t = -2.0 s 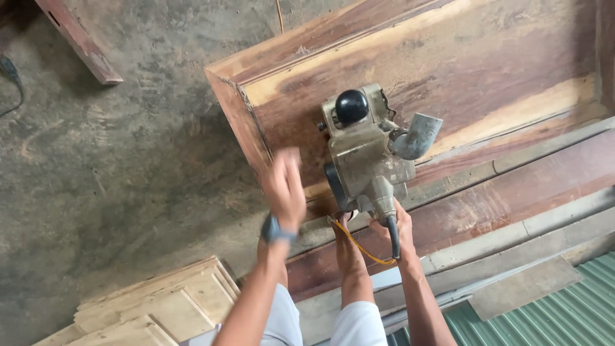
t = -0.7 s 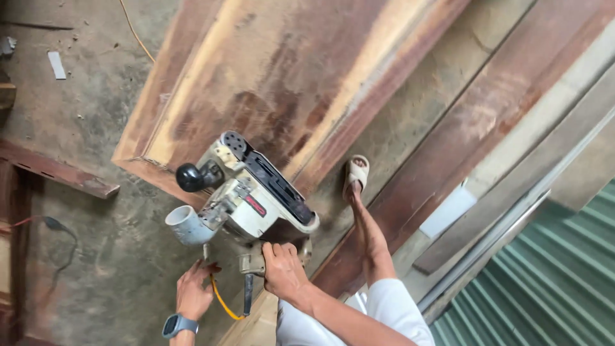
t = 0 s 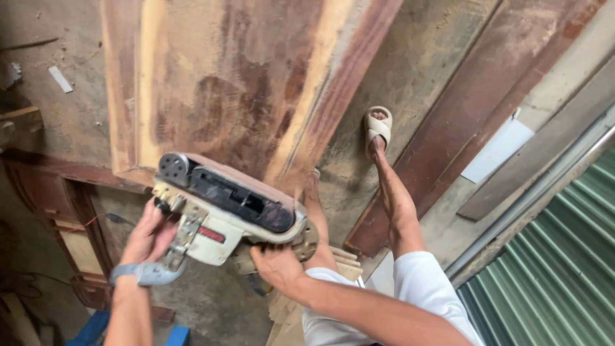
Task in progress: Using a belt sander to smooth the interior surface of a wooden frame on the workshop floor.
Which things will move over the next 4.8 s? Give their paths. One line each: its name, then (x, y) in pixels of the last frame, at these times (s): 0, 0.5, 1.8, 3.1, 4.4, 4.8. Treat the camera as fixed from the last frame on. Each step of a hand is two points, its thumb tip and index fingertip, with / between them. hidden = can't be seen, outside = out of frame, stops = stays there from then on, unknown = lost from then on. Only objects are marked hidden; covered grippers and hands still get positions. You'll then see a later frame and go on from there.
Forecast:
grey belt sander: (226, 216) (239, 210) (244, 210) (124, 198) (113, 117) (115, 155)
orange power cord: (172, 144) (114, 38) stops
left hand: (163, 208)/(168, 186) (190, 216)/(193, 203) (199, 214)/(196, 195) (53, 180)/(63, 188) (10, 52)/(40, 66) (29, 131)/(43, 139)
right hand: (265, 257)/(260, 250) (288, 239)/(276, 223) (287, 224)/(281, 223) (161, 226)/(167, 224) (174, 163)/(162, 148) (167, 190)/(167, 184)

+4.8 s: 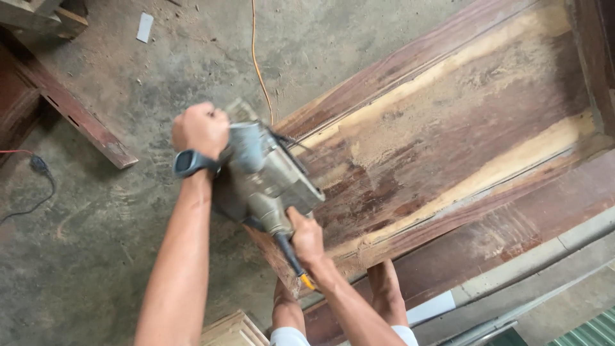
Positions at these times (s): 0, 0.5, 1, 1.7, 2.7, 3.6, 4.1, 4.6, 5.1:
grey belt sander: (267, 175) (244, 200) (265, 218) (245, 232) (224, 216) (224, 200) (250, 224) (231, 202) (267, 226)
orange power cord: (258, 67) (258, 67) (258, 67) (258, 67) (258, 67) (258, 67) (258, 67) (258, 67) (295, 327)
left hand: (219, 113)/(218, 123) (179, 152)/(180, 158) (195, 187)/(190, 204) (180, 203)/(177, 219) (158, 175)/(163, 180) (176, 147)/(186, 141) (206, 165)/(211, 173) (179, 158)/(169, 150) outside/(255, 333)
right hand: (285, 228)/(281, 220) (262, 251)/(268, 244) (296, 260)/(299, 260) (280, 270)/(285, 273) (253, 253)/(254, 257) (236, 258)/(242, 253) (256, 281)/(263, 280) (240, 287)/(254, 265) (260, 288)/(270, 275)

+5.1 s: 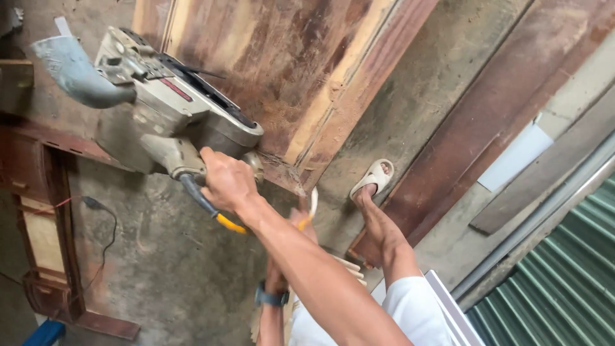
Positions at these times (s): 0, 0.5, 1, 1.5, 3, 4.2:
grey belt sander: (163, 111) (244, 165) (280, 204) (286, 185) (247, 194) (138, 127)
orange power cord: (304, 223) (194, 280) outside stops
left hand: (273, 257)/(264, 243) (209, 270)/(218, 268) (209, 208)/(208, 193) (233, 144)/(227, 153) (187, 156)/(190, 161) (32, 73)/(41, 80)
right hand: (206, 185)/(211, 168) (280, 220)/(277, 208) (318, 260)/(317, 252) (316, 242)/(315, 228) (277, 248)/(280, 232) (172, 193)/(173, 175)

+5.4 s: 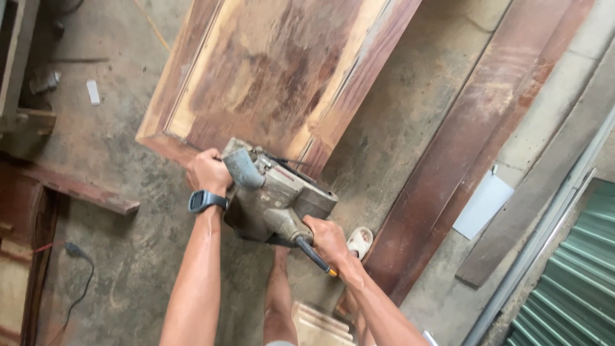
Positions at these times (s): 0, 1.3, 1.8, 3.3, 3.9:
grey belt sander: (274, 197) (288, 176) (271, 206) (238, 179) (294, 168)
left hand: (222, 157)/(227, 162) (249, 131)/(248, 129) (215, 169)/(217, 174) (184, 137)/(188, 142) (246, 123)/(246, 128)
right hand: (300, 238)/(304, 231) (313, 229)/(311, 216) (307, 255)/(301, 230) (268, 234)/(270, 217) (324, 220)/(322, 203)

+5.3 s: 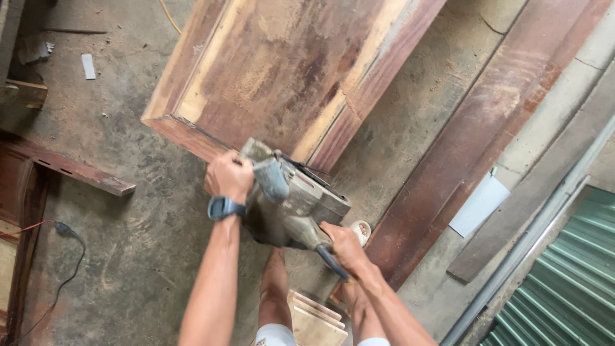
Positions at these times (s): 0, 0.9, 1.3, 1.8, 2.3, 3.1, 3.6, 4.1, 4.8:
grey belt sander: (290, 200) (180, 150) (243, 161) (283, 181) (322, 141) (310, 167) (289, 197) (239, 196) (324, 165)
left hand: (240, 161)/(240, 167) (121, 107)/(130, 104) (190, 108)/(189, 108) (228, 139)/(234, 142) (273, 95)/(271, 100) (263, 120)/(263, 124) (230, 168)/(232, 172) (172, 188)/(179, 193) (254, 165)/(263, 176)
right hand: (321, 248)/(318, 232) (207, 205)/(210, 188) (263, 216)/(268, 203) (313, 223)/(312, 215) (353, 189)/(352, 181) (340, 211)/(335, 203) (335, 217)/(325, 218) (280, 217)/(280, 215) (386, 189)/(380, 179)

